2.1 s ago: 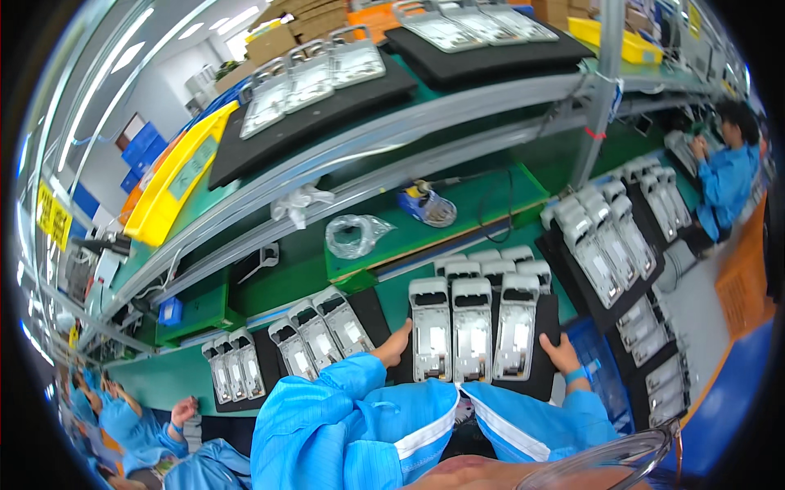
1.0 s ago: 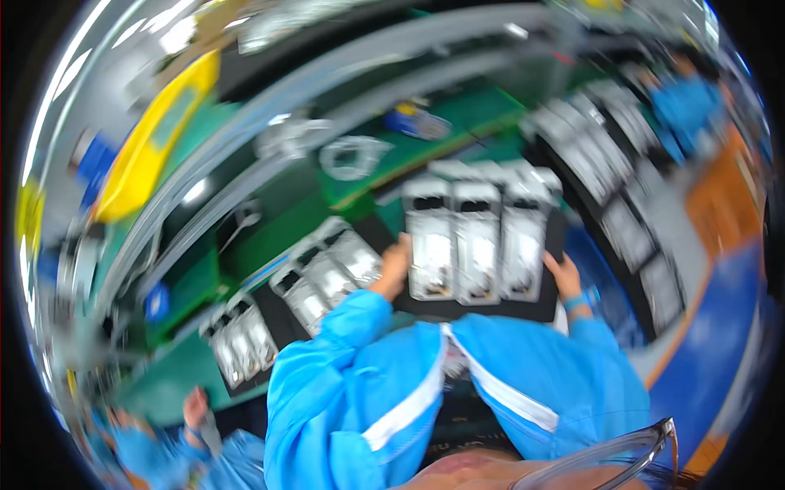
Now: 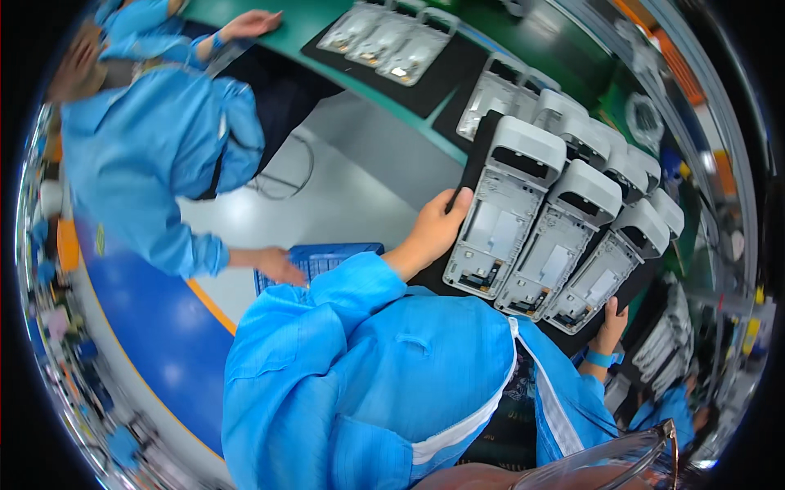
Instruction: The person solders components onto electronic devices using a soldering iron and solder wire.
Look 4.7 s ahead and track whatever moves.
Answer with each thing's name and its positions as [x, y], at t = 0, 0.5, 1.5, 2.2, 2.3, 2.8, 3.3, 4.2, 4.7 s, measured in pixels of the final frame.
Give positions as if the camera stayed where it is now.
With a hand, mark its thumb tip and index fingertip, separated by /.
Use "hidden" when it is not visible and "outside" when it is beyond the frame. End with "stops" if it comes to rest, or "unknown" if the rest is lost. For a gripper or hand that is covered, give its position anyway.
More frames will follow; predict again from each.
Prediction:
stack of black foam trays with gray housings: [552, 233] [538, 203] [454, 244] [446, 230] [446, 228] [445, 226] [440, 237] hidden hidden
black foam tray with three gray housings: [497, 98] [497, 98] [497, 98] [497, 98] [497, 98] [497, 98] [497, 98] [752, 199] [733, 188]
left hand: [468, 193]/[472, 202] [412, 253]/[423, 231] [394, 301]/[401, 290] [363, 232]/[369, 236] [362, 221]/[364, 226] [380, 183]/[374, 191] [363, 231]/[349, 224] [703, 153]/[694, 148] [691, 151]/[689, 140]
right hand: [613, 298]/[617, 287] [632, 246]/[640, 222] [524, 210]/[518, 192] [519, 245]/[515, 226] [516, 257]/[513, 236] [495, 290]/[496, 270] [540, 280]/[535, 279] [721, 266]/[719, 266] [714, 259]/[716, 260]

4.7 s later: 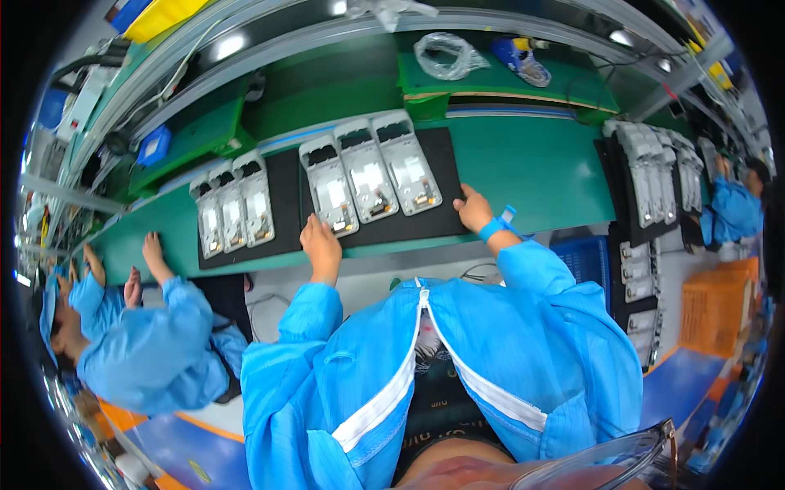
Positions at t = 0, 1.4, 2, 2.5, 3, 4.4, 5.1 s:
black foam tray with three gray housings: [374, 181] [412, 190] stops
soldering iron: [547, 47] [547, 47] [547, 47] [547, 47] [547, 47] [574, 89] [497, 171]
left hand: [325, 226]/[315, 216] [339, 198]/[336, 192] unknown
right hand: [457, 201]/[464, 185] [659, 251]/[654, 260] [652, 235]/[646, 233] [649, 218]/[646, 220] [663, 241]/[651, 236] [561, 71]/[557, 77] [489, 157]/[486, 167]

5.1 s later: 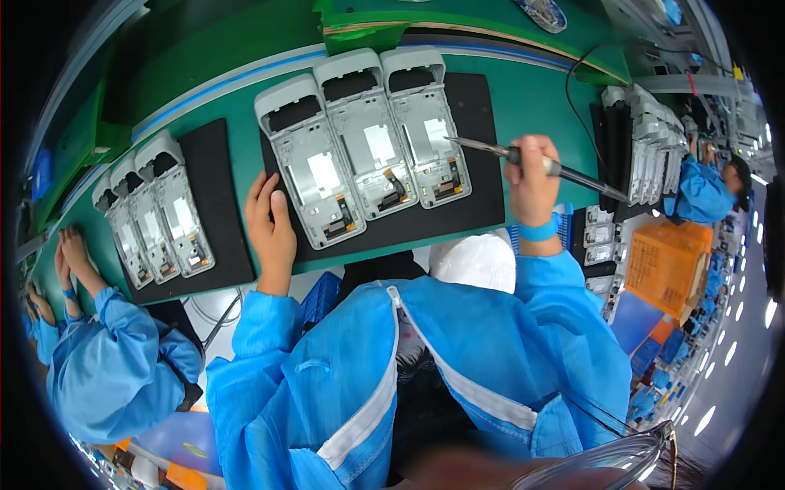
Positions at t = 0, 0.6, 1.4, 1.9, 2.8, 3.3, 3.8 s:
soldering iron: [534, 160] [489, 129] [479, 130] [485, 126] [482, 125] stops
right hand: [529, 139]/[515, 147] [475, 108]/[473, 117] [471, 116]/[466, 119] [487, 110]/[489, 118] [474, 110]/[479, 118] stops

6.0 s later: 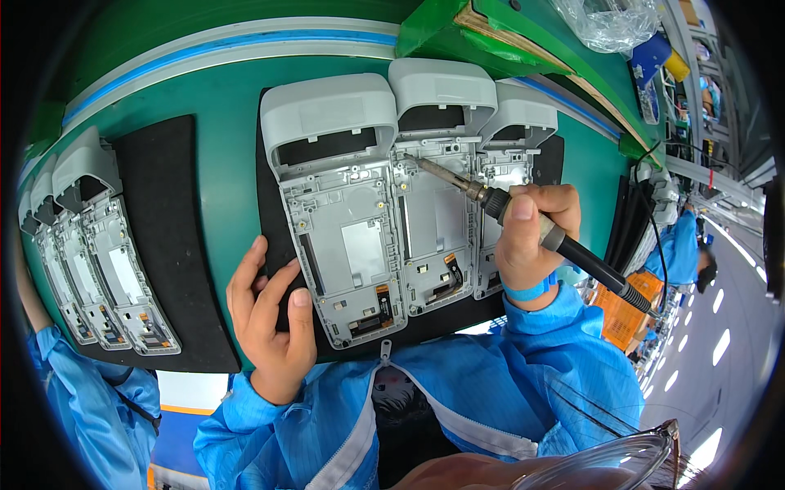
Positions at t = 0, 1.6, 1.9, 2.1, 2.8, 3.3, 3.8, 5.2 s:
black foam tray with three gray housings: [116, 257] [116, 257] [116, 257] [116, 257] [116, 257] [116, 257] [116, 257] [109, 234]
soldering iron: [527, 223] [446, 244] [451, 244] [454, 243] [464, 246] [664, 270] [675, 295] [527, 350]
left hand: [299, 291]/[293, 269] [313, 283]/[305, 260] unknown
right hand: [507, 208]/[518, 201] [420, 243]/[441, 216] [417, 241]/[443, 217] [420, 243]/[445, 219] [434, 243]/[454, 219] [683, 264]/[670, 261] [690, 286]/[680, 287] [578, 320]/[528, 353]

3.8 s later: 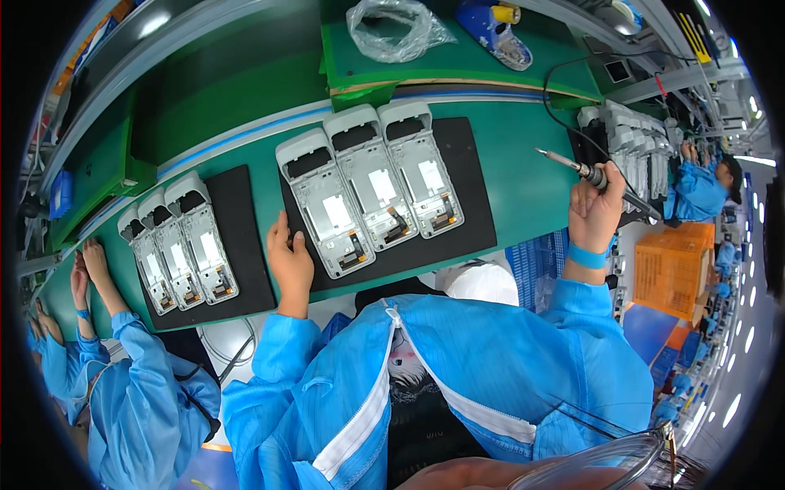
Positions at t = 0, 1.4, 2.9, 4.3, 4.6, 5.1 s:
black foam tray with three gray housings: [196, 251] [189, 253] [210, 288] [357, 221] [359, 219] [365, 223]
soldering iron: [599, 180] [382, 216] [349, 303] [511, 215] [511, 210] [516, 216]
left hand: [298, 235]/[285, 213] [133, 275]/[139, 280] [128, 324]/[137, 313] [260, 238]/[254, 229] [257, 226]/[262, 218] [242, 191]/[252, 195]
right hand: [612, 164]/[598, 169] [402, 189]/[369, 209] [341, 283]/[290, 277] [515, 201]/[488, 189] [519, 196]/[492, 179] [523, 203]/[498, 185]

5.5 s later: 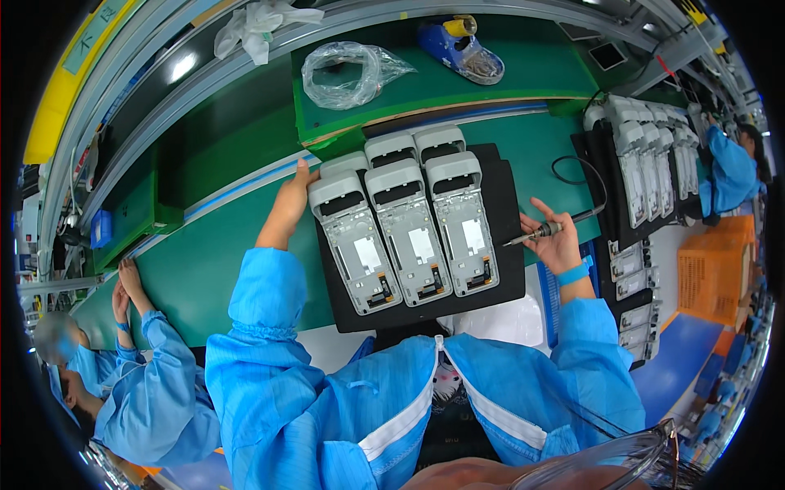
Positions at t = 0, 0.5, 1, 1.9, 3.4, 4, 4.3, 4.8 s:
soldering iron: [552, 228] [556, 239] [547, 234] [511, 223] [503, 226] [506, 229] [506, 230] [458, 231]
left hand: [303, 157]/[320, 173] [308, 252]/[305, 228] [321, 275]/[318, 250] [290, 259]/[307, 244] [292, 259]/[308, 247] [293, 258]/[309, 247] [294, 258]/[310, 247] [305, 253]/[317, 244]
right hand: [557, 213]/[534, 199] [563, 223]/[542, 203] [556, 218]/[537, 196] [517, 206]/[498, 213] [494, 212]/[500, 216] [492, 219]/[499, 220] [506, 222]/[509, 218] [451, 225]/[457, 224]

